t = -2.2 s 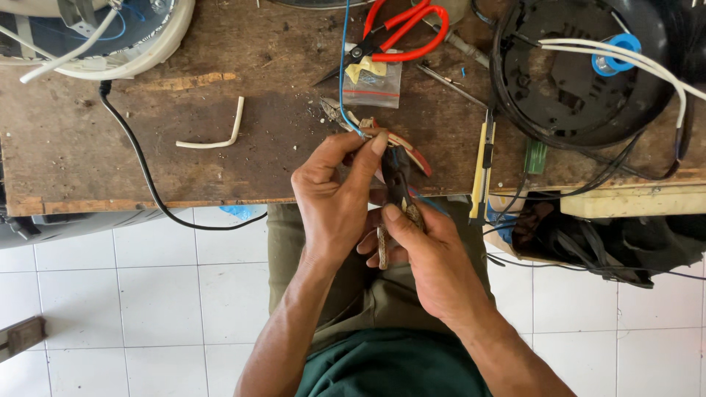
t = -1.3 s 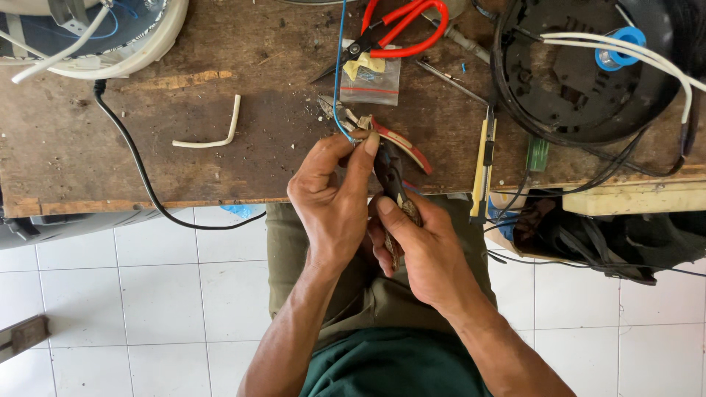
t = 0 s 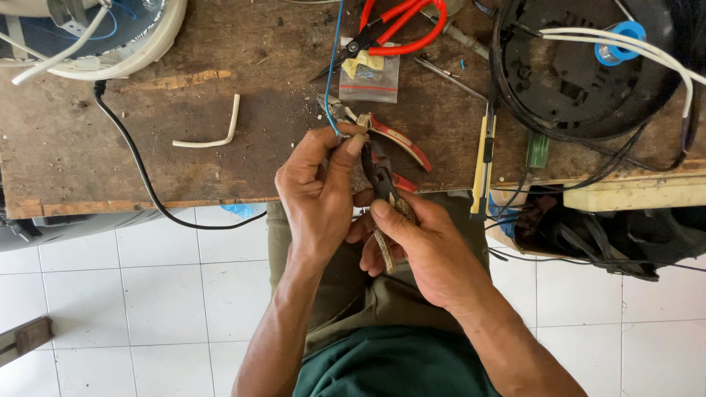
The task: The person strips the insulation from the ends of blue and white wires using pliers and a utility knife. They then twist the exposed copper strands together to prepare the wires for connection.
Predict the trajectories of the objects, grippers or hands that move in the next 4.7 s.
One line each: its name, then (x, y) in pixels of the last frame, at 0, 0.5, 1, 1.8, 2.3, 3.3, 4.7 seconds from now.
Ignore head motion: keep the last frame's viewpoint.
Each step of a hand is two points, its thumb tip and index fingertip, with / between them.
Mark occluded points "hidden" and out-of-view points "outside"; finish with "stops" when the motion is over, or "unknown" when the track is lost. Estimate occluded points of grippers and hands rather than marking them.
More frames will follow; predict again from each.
combination pliers with worn beige handles: (384, 192) (382, 190) (377, 180) (362, 187) (359, 181) (417, 104) (417, 104)
long blue appliance wire: (332, 66) (335, 67) (331, 68) (315, 66) (315, 66) (321, 58) (323, 72)
short blue wire piece: hidden hidden hidden hidden hidden (335, 222) (339, 237)
left hand: (355, 136)/(360, 130) (358, 138)/(364, 134) (357, 135)/(360, 127) (402, 228)/(364, 209) (353, 224)/(337, 173) (334, 179)/(341, 174) (339, 201)/(339, 205)
right hand: (374, 204)/(354, 208) (372, 203)/(354, 209) (382, 177)/(361, 213) (337, 192)/(351, 222) (334, 197)/(353, 221) (374, 134)/(378, 108) (327, 166)/(332, 161)

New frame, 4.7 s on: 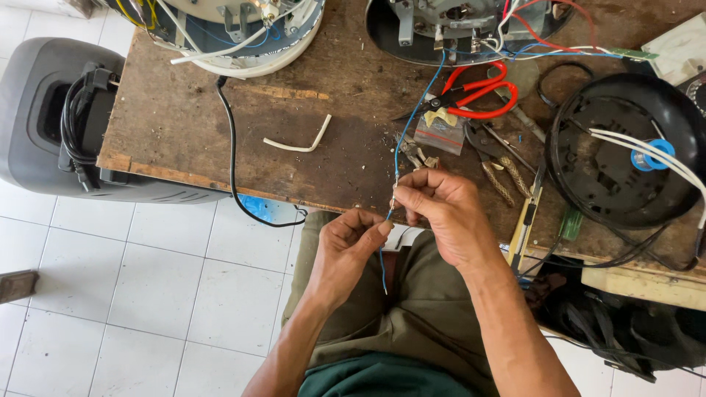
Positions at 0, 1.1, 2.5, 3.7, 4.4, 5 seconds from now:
red and yellow handled side cutters: (422, 163) (422, 163) (424, 174) (415, 232) (450, 197) (452, 221)
short blue wire piece: (382, 256) (371, 252) (361, 217) (347, 223) stops
left hand: (391, 224)/(388, 228) (390, 208)/(392, 211) (372, 205)/(374, 203) (366, 203)/(368, 207) (364, 203)/(364, 208) (363, 202)/(362, 205)
right hand: (392, 190)/(395, 188) (395, 184)/(400, 182) (416, 200)/(433, 180) (398, 246)/(420, 247) (435, 219)/(466, 201) (437, 243)/(454, 225)

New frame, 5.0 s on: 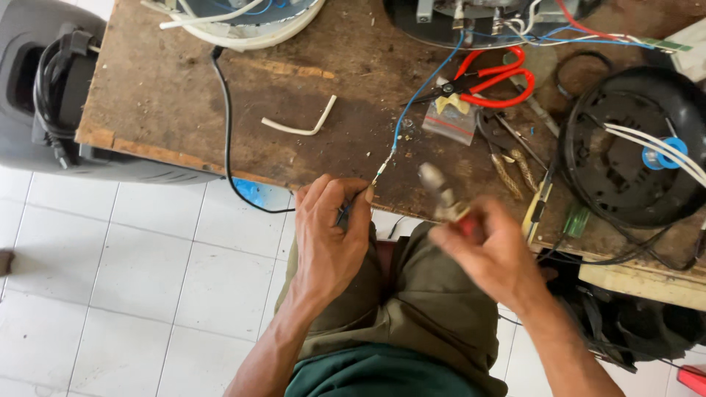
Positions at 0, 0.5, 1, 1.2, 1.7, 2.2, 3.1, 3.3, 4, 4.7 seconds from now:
red and yellow handled side cutters: (458, 214) (415, 217) (416, 216) (415, 213) (412, 210) (396, 195) (411, 203) (429, 189) (442, 181) (445, 183)
long blue appliance wire: (418, 90) (416, 93) (416, 90) (415, 90) (412, 88) (412, 77) (413, 85) (422, 77) stops
short blue wire piece: (345, 211) (349, 210) hidden hidden hidden (325, 177) hidden hidden (355, 220) hidden
left hand: (370, 191)/(369, 194) (367, 190)/(367, 193) (366, 187)/(368, 187) (368, 184)/(370, 185) (365, 183)/(367, 175) (440, 223)/(390, 180) (365, 167)/(367, 149) (356, 160)/(365, 150) (367, 172)/(379, 161) (414, 142)/(417, 135)
right hand: (442, 236)/(459, 218) (398, 233)/(415, 238) (390, 245)/(406, 201) (395, 232)/(406, 218) (396, 223)/(405, 219) (372, 203)/(386, 212) (393, 216)/(401, 217) (411, 208)/(415, 214) (429, 191)/(447, 198) (433, 198)/(441, 179)

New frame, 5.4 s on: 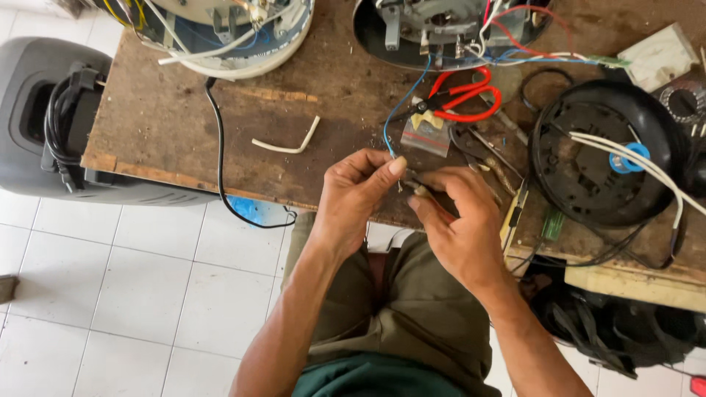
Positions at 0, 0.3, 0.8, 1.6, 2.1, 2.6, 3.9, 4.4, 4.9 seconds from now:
short blue wire piece: hidden hidden hidden hidden hidden (379, 227) (390, 295) (307, 274) (310, 266)
left hand: (401, 164)/(400, 166) (412, 167)/(409, 168) (407, 167)/(409, 168) (411, 168)/(409, 172) (423, 163)/(416, 165) (390, 202)/(390, 163) (377, 276)/(388, 269) (306, 277)/(310, 273) (307, 266)/(311, 266)
right hand: (409, 194)/(421, 177) (404, 198)/(404, 198) (406, 198)/(403, 194) (411, 201)/(414, 197) (424, 201)/(421, 195) (427, 192)/(420, 188) (402, 317)/(398, 310) (423, 306)/(428, 297) (429, 282)/(438, 254)

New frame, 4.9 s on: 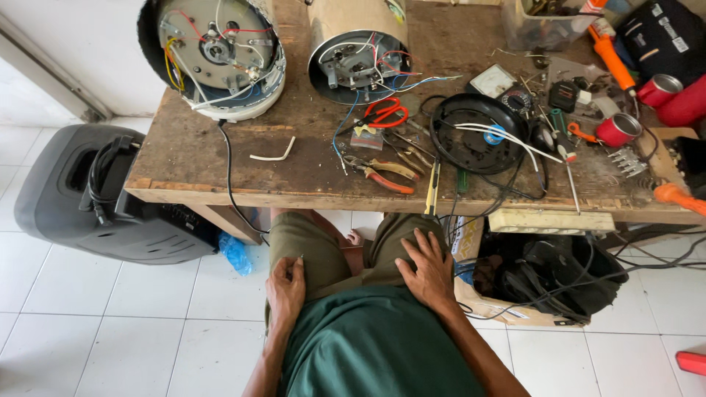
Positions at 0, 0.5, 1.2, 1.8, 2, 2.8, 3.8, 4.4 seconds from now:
short blue wire piece: (300, 260) (298, 257) hidden hidden hidden (352, 223) (410, 143) (410, 143)
left hand: (298, 262)/(301, 265) (296, 258)/(300, 263) (296, 258)/(300, 265) (295, 258)/(299, 263) (296, 257)/(299, 264) (340, 196)/(343, 195) (308, 236)/(305, 249) (300, 241)/(289, 261)
right hand: (398, 262)/(402, 242) (403, 252)/(403, 239) (404, 253)/(404, 241) (403, 253)/(404, 241) (403, 253)/(403, 241) (360, 240)/(353, 228) (466, 184)/(463, 177) (535, 181)/(538, 176)

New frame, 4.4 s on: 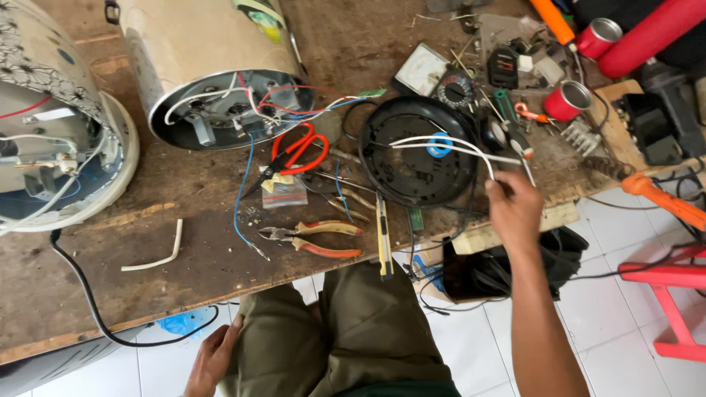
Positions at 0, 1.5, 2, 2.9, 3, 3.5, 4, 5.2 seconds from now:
long blue appliance wire: (240, 193) (214, 199) (232, 189) (241, 191) (240, 193) stops
short bent white insulation sleeve: (173, 257) (173, 257) (173, 257) (185, 246) (187, 246) (266, 247) (276, 249) (319, 259)
long white sleeved wire: (459, 148) (339, 185) (342, 192) (355, 187) (354, 188) (349, 193) (352, 197) (410, 209)
left hand: (239, 319)/(234, 347) (261, 224)/(255, 218) (267, 220)/(266, 215) (188, 244)/(185, 253) (188, 244)/(192, 249) (262, 244)/(252, 224) (264, 235)/(272, 230) (257, 237)/(263, 235)
right hand: (491, 184)/(492, 176) (276, 226)/(275, 222) (290, 210)/(294, 198) (292, 218)/(295, 214) (290, 219)/(293, 216) (284, 233)/(284, 229) (291, 230)/(282, 227) (322, 255)/(312, 248)

